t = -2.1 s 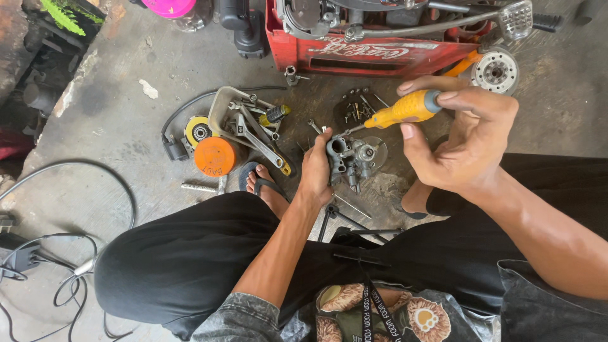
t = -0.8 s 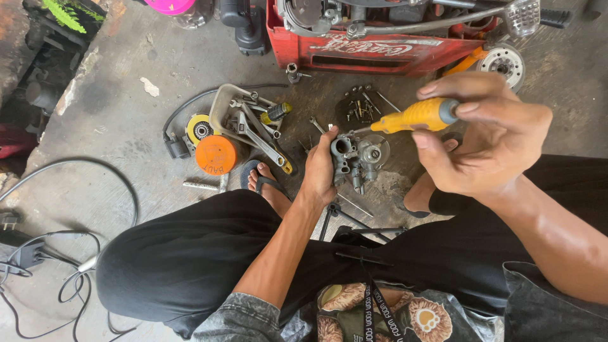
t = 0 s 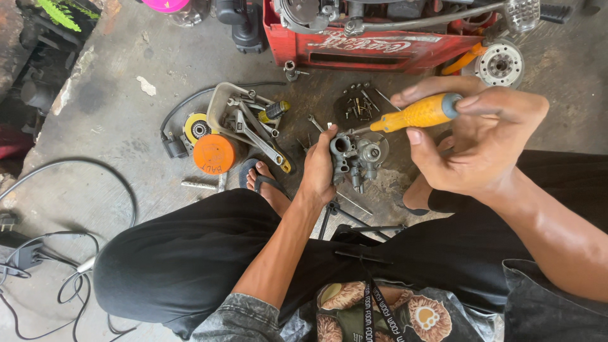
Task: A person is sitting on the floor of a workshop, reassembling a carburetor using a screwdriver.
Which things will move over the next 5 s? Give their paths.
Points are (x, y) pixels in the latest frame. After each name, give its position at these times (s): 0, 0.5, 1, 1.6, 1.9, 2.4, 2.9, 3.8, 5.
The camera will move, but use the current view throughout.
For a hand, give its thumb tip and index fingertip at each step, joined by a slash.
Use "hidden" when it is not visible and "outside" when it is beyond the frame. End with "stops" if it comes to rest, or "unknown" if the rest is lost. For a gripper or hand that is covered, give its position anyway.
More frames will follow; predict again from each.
right hand: (412, 127)/(472, 105) (413, 127)/(466, 106) (416, 127)/(471, 103) (405, 131)/(477, 103) (414, 129)/(475, 108) (404, 127)/(480, 105) (400, 140)/(479, 112) (396, 143)/(467, 106) (406, 130)/(472, 104)

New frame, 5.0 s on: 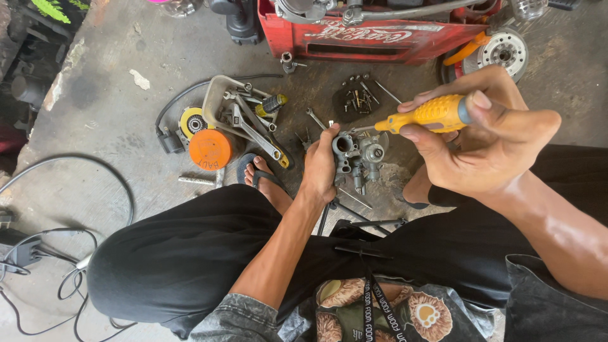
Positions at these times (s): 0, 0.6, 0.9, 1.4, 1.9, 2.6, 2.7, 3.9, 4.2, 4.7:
grey metal carburetor: (355, 155) (353, 152) (353, 149) (320, 133) (324, 132) (327, 132) (327, 131) (340, 139) stops
yellow screwdriver with grey cap: (422, 117) (426, 111) (428, 107) (391, 104) (428, 132) (426, 134) (426, 136) (406, 153) (401, 161) (394, 163)
small silver screw: hidden hidden hidden hidden hidden hidden hidden (361, 147) (354, 154) (350, 155)
left hand: (336, 125)/(346, 140) (332, 125)/(338, 142) (331, 123)/(340, 133) (288, 115)/(298, 113) (300, 111)/(312, 127) (301, 109)/(315, 125) (302, 108)/(316, 125) (314, 114)/(336, 124) (315, 113)/(345, 119) (321, 112)/(345, 118)
right hand: (407, 126)/(479, 99) (407, 118)/(481, 101) (417, 108)/(491, 93) (382, 123)/(369, 114) (369, 145)/(363, 128) (367, 146)/(363, 132) (367, 146)/(363, 132) (364, 151)/(372, 144) (358, 158)/(366, 151) (355, 157)/(359, 151)

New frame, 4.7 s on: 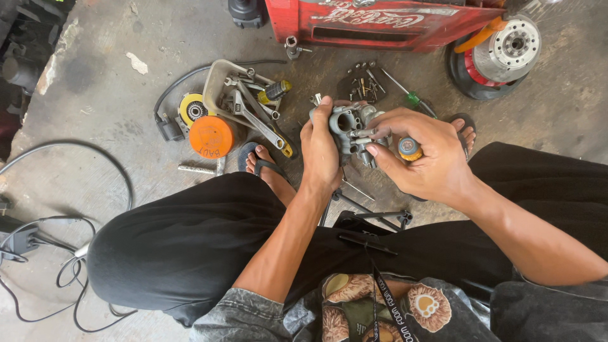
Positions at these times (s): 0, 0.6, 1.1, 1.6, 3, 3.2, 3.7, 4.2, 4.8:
grey metal carburetor: (350, 128) (350, 126) (351, 126) (359, 127) stops
yellow screwdriver with grey cap: (409, 149) (407, 144) (404, 146) (464, 118) (492, 109) (492, 112) (485, 119) (480, 114) (474, 110)
small silver screw: (362, 141) (367, 131) (370, 131) (362, 140) (363, 136) stops
left hand: (330, 96)/(355, 103) (322, 98)/(344, 105) (322, 101)/(345, 105) (322, 101)/(352, 107) (328, 103)/(340, 121) stops
right hand: (368, 143)/(372, 136) (369, 140)/(377, 133) (366, 140)/(381, 139) (455, 123)/(478, 99) (475, 109)/(560, 83) (480, 110)/(562, 82) (472, 127)/(556, 89) (448, 116)/(494, 102) (455, 120)/(550, 73)

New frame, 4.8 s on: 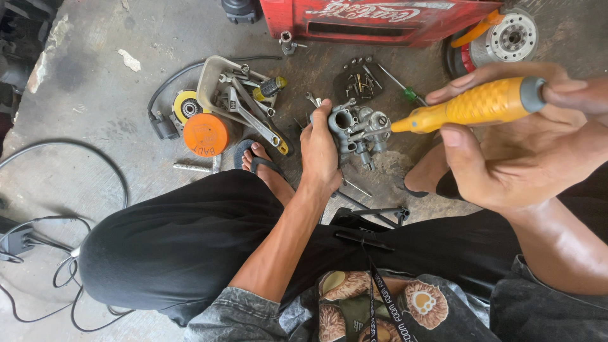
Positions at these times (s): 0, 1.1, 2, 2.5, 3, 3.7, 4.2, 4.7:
yellow screwdriver with grey cap: (465, 109) (465, 118) (465, 114) (465, 114) (465, 110) (463, 114) stops
right hand: (447, 119)/(542, 71) (448, 123)/(561, 87) (439, 123)/(571, 81) (452, 127)/(563, 81) (471, 122)/(554, 93) (466, 128)/(550, 102) (445, 130)/(549, 95) (444, 133)/(552, 78)

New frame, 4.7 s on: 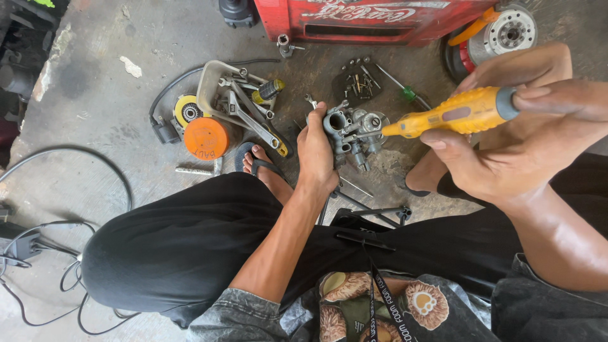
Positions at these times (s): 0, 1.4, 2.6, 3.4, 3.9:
right hand: (433, 132)/(535, 76) (447, 127)/(528, 96) (437, 130)/(523, 96) (439, 122)/(532, 86) (445, 127)/(528, 94)

